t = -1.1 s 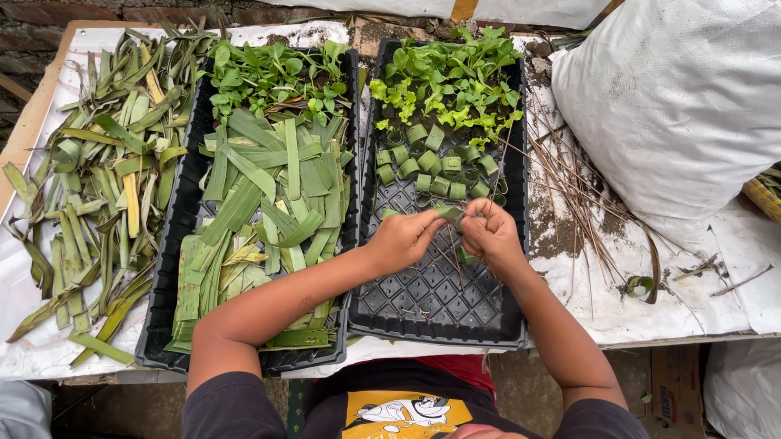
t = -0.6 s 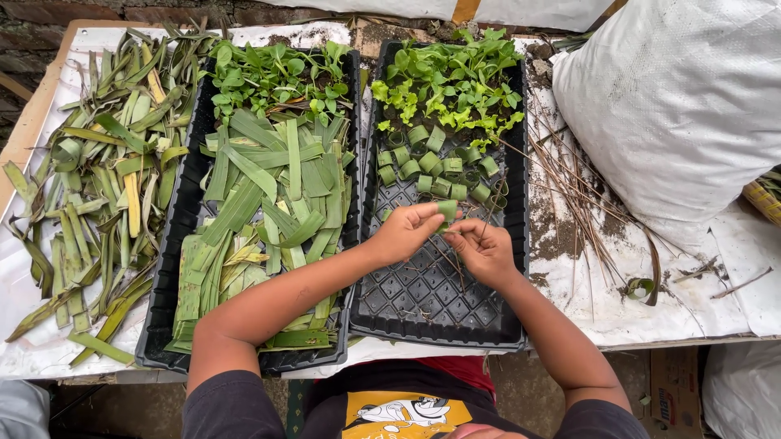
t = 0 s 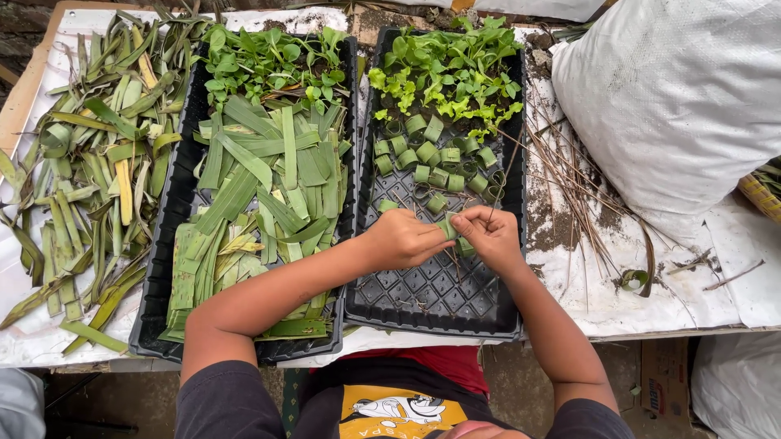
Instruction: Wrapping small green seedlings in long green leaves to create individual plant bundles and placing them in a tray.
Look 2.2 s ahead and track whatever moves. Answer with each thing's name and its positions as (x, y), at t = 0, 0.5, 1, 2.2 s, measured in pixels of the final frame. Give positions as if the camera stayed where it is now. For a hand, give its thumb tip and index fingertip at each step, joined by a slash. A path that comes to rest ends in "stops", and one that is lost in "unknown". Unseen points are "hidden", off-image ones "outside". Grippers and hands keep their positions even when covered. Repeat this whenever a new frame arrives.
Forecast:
rolled green leaf ring: (448, 228) (448, 220) (449, 219) (437, 190)
thin brown stick: (503, 180) (480, 169) (489, 169) (473, 149)
left hand: (447, 239)/(439, 241) (439, 228)/(443, 226) (442, 231)/(443, 227) (421, 188)/(432, 184)
right hand: (453, 219)/(454, 222) (450, 221)/(455, 221) (453, 216)/(455, 221) (444, 194)/(445, 196)

